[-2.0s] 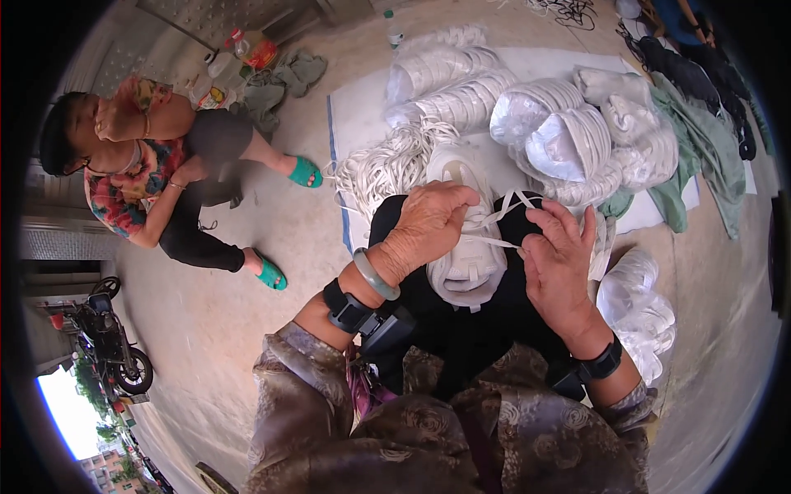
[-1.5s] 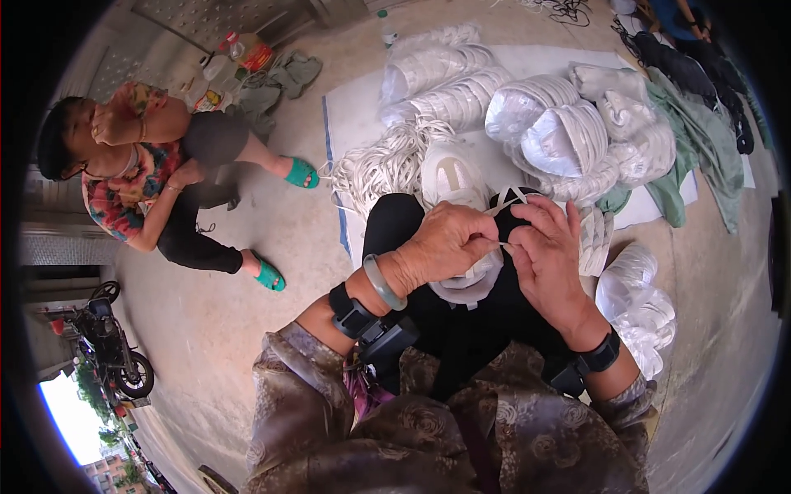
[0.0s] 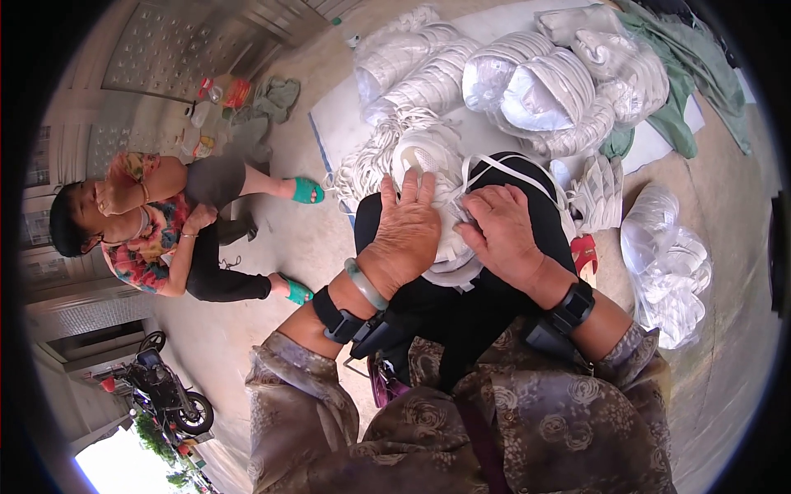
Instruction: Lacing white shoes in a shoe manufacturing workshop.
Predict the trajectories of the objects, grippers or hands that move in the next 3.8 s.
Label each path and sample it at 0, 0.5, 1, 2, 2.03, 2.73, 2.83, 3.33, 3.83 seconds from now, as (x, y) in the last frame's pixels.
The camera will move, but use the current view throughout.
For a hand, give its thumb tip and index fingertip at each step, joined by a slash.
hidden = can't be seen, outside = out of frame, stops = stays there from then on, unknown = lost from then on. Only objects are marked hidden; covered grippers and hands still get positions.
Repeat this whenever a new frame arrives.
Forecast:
white shoelace: (465, 200) (464, 196) (446, 187) (464, 193) (465, 193) (433, 209) (436, 207) (464, 201) (453, 200)
left hand: (420, 236)/(423, 222) (429, 215)/(433, 210) (429, 214)/(440, 201) (430, 198)/(432, 179) (429, 197)/(431, 179) (292, 210)/(293, 200) (321, 208)/(325, 201) (407, 207)/(412, 203) (412, 214)/(416, 207)
right hand: (465, 228)/(466, 205) (470, 223)/(472, 200) (457, 209)/(447, 200) (559, 213)/(557, 197) (538, 215)/(535, 197) (540, 206)/(542, 205) (600, 197)/(603, 196) (649, 221)/(655, 225) (551, 206)/(551, 194)

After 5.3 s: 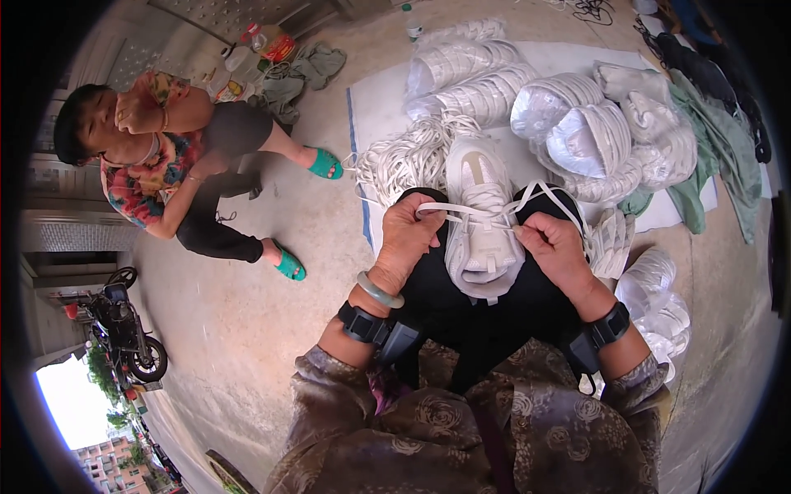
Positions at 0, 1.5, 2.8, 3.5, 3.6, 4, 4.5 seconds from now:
white shoelace: (491, 215) (495, 217) (512, 202) (466, 224) (465, 223) (490, 217) (494, 225)
left hand: (443, 215)/(440, 212) (453, 243)/(446, 230) (497, 224)/(495, 214) (271, 298)/(267, 288) (283, 300)/(278, 292) (454, 234)/(444, 227) (448, 275)/(439, 276)
right hand: (519, 230)/(527, 237) (557, 248)/(573, 232) (509, 230)/(510, 218) (523, 241)/(523, 210) (524, 243)/(523, 214) (524, 206)/(525, 200) (526, 226)/(527, 221)

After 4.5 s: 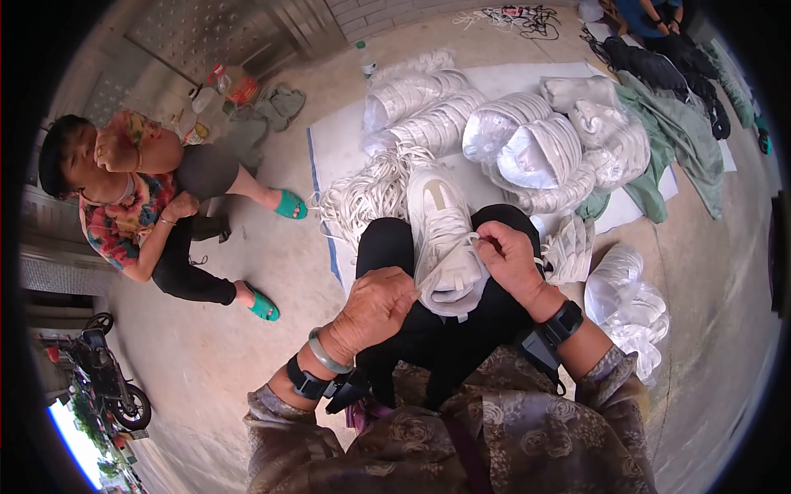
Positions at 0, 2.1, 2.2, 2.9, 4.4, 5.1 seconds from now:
left hand: (411, 296)/(403, 297) (441, 269)/(437, 251) (442, 269)/(438, 251) (438, 266)/(439, 251) (441, 262)/(442, 250) (443, 253)/(439, 242)
right hand: (481, 242)/(481, 237) (480, 265)/(475, 258) (478, 264)/(474, 256) (473, 248)/(469, 244) (465, 248)/(464, 246) (471, 268)/(476, 259)

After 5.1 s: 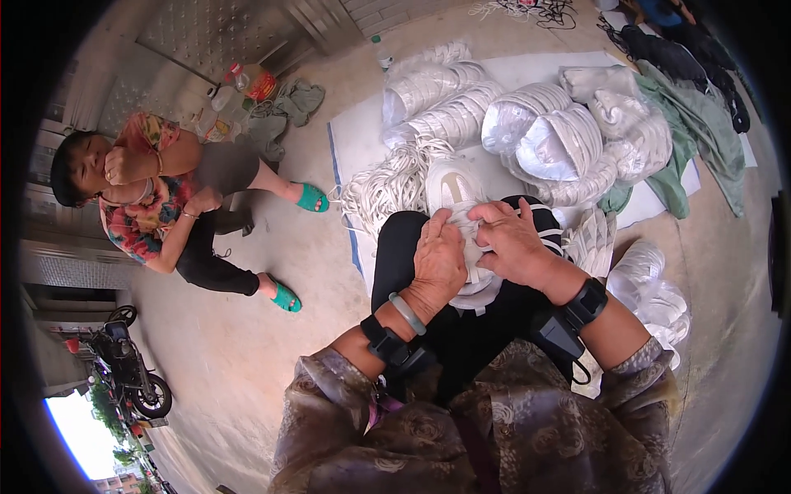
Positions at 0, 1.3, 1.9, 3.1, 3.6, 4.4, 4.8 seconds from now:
white shoelace: (468, 222) (485, 219) (483, 221) (448, 238) (458, 232) stops
left hand: (459, 246)/(455, 234) (428, 259)/(430, 244) (440, 254)/(440, 237) (305, 272)/(297, 278) (424, 253)/(420, 232) (443, 244)/(433, 245) (436, 249)/(433, 253)
right hand: (487, 262)/(491, 252) (516, 161)/(504, 168) (515, 171)/(507, 177) (479, 230)/(479, 225) (493, 233)/(490, 225) (491, 236)/(493, 237) (489, 230)/(492, 234)

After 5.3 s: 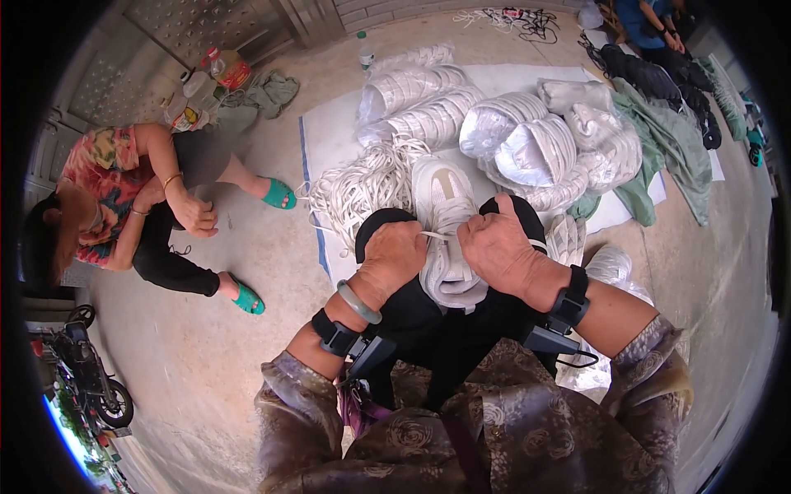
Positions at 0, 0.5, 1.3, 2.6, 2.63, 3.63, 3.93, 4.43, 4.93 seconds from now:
left hand: (419, 237)/(415, 241) (431, 239)/(421, 247) (369, 257)/(362, 263) (258, 301)/(256, 298) (249, 303)/(245, 302) (422, 211)/(423, 237) (407, 229)/(407, 249) (418, 238)/(426, 241) (419, 241)/(427, 244)
right hand: (482, 241)/(484, 238) (494, 233)/(493, 229) (473, 233)/(470, 225) (605, 232)/(601, 228) (622, 228)/(618, 224) (469, 206)/(463, 210) (497, 218)/(492, 210) (486, 222)/(490, 219) (487, 228)/(495, 225)

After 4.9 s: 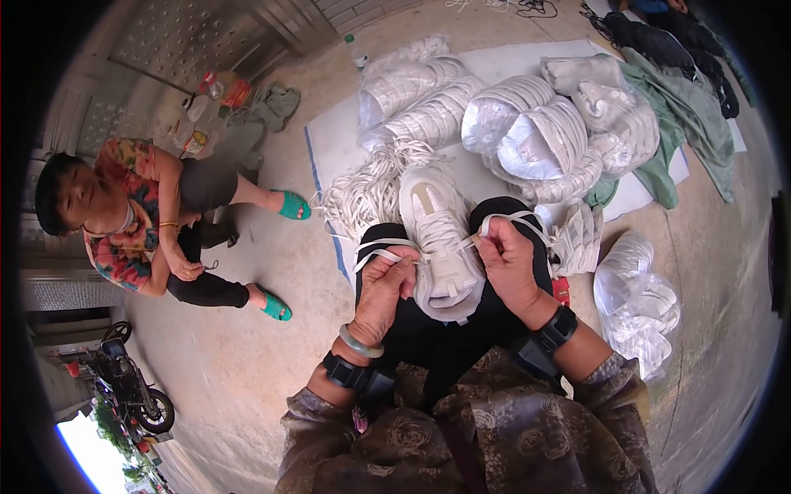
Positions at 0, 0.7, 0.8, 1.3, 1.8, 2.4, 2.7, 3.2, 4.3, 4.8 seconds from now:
white shoelace: (442, 242) (442, 242) (442, 242) (440, 242) (430, 246) (421, 249) (421, 250) (457, 244) (455, 255) (463, 242)
left hand: (408, 258)/(417, 259) (413, 259)/(415, 259) (412, 258)/(414, 258) (415, 259)/(417, 257) (431, 262)/(424, 260) (430, 290)/(419, 255) (414, 280)/(419, 253) (429, 280)/(418, 258) (413, 261)/(416, 252) (452, 263)/(451, 253)
right hand: (477, 239)/(484, 235) (480, 235)/(486, 230) (477, 237)/(482, 230) (475, 245)/(484, 244) (457, 273)/(450, 264) (445, 268)/(440, 258) (438, 263)/(436, 254) (587, 268)/(586, 262) (570, 282)/(572, 280) (471, 274)/(470, 243)

